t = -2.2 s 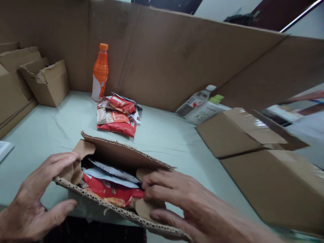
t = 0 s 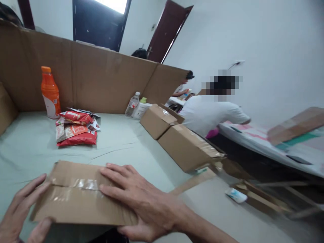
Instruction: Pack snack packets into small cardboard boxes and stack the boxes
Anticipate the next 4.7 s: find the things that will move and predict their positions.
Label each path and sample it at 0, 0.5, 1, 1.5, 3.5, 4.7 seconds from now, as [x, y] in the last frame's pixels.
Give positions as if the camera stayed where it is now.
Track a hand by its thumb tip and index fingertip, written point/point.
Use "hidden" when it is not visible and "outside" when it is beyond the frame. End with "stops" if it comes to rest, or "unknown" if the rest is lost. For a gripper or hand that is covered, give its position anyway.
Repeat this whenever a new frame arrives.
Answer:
small taped cardboard box: [86, 196] [145, 134] [147, 124] [141, 128] stops
small cardboard box with torn flaps: [6, 111] [6, 111] [6, 111] [6, 111] [52, 182] [54, 179]
large red snack packet: [77, 140] [77, 140] [77, 140] [77, 140] hidden [122, 100]
right hand: [122, 239]/[97, 192] [153, 139]/[153, 130] [147, 122]/[150, 123] [92, 161]/[93, 150] unknown

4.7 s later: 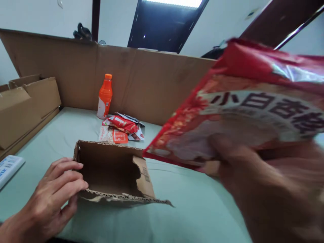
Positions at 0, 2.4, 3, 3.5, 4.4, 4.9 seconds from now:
small cardboard box with torn flaps: [114, 172] hidden hidden [130, 194] [132, 186] [129, 185]
large red snack packet: [243, 111] hidden hidden [126, 194] stops
white Super Meal packet: [131, 118] [125, 113] [129, 116] [185, 105] [113, 180] [119, 180]
right hand: [202, 137]/[212, 134] [126, 120]/[128, 118] [133, 123]/[135, 120] [180, 120]/[171, 116] [130, 197]/[129, 191] [177, 186]/[169, 184]

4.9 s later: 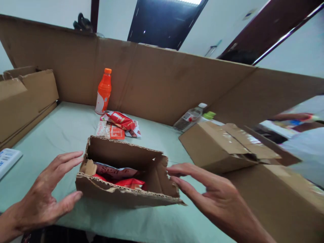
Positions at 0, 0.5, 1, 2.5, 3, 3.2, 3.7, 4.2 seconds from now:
small cardboard box with torn flaps: [127, 175] [131, 168] [132, 171] [271, 201] [259, 193] [250, 187] [221, 168] [221, 168]
small brown cardboard box: [14, 108] [14, 108] [14, 108] [14, 108] [14, 108] [14, 108] [48, 134] [115, 172]
left hand: [74, 186]/[83, 161] [86, 179]/[94, 164] [89, 169]/[93, 152] [99, 189]/[112, 179] [75, 171]/[83, 156] [10, 114]/outside [18, 125]/[22, 118] [75, 178]/[95, 173]
right hand: [171, 175]/[163, 174] [149, 178]/[143, 177] [165, 160]/[161, 142] [283, 212]/[292, 209] unknown

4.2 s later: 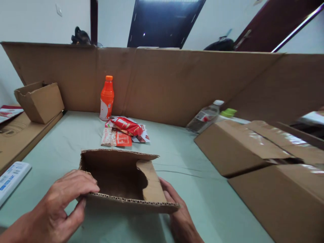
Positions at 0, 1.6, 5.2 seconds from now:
small brown cardboard box: [124, 182] [123, 213] hidden
red snack packet with white label: [127, 126] [119, 171] [118, 195]
white Super Meal packet: [142, 136] [142, 136] [166, 128]
left hand: [79, 196]/[99, 192] [70, 207]/[86, 214] unknown
right hand: [162, 188]/[151, 177] [153, 181]/[139, 181] [167, 126]/[172, 126]

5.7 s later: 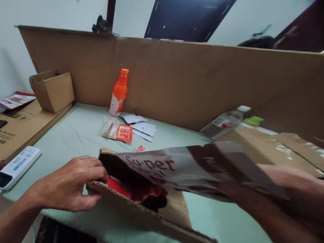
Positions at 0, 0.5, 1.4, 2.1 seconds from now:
small brown cardboard box: [142, 196] [141, 195] [141, 193] [138, 188]
white Super Meal packet: [171, 144] [147, 176] [119, 177] [122, 168]
left hand: [94, 190]/[103, 191] [95, 192]/[110, 191] [93, 191]/[106, 192] [93, 187]/[113, 186]

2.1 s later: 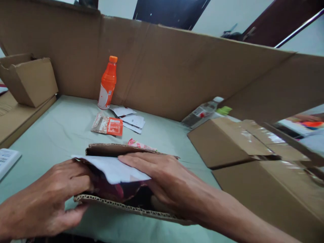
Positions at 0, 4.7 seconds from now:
small brown cardboard box: [132, 189] [138, 185]
white Super Meal packet: [114, 169] [130, 176]
right hand: [135, 171]/[117, 176] [166, 190]/[153, 178]

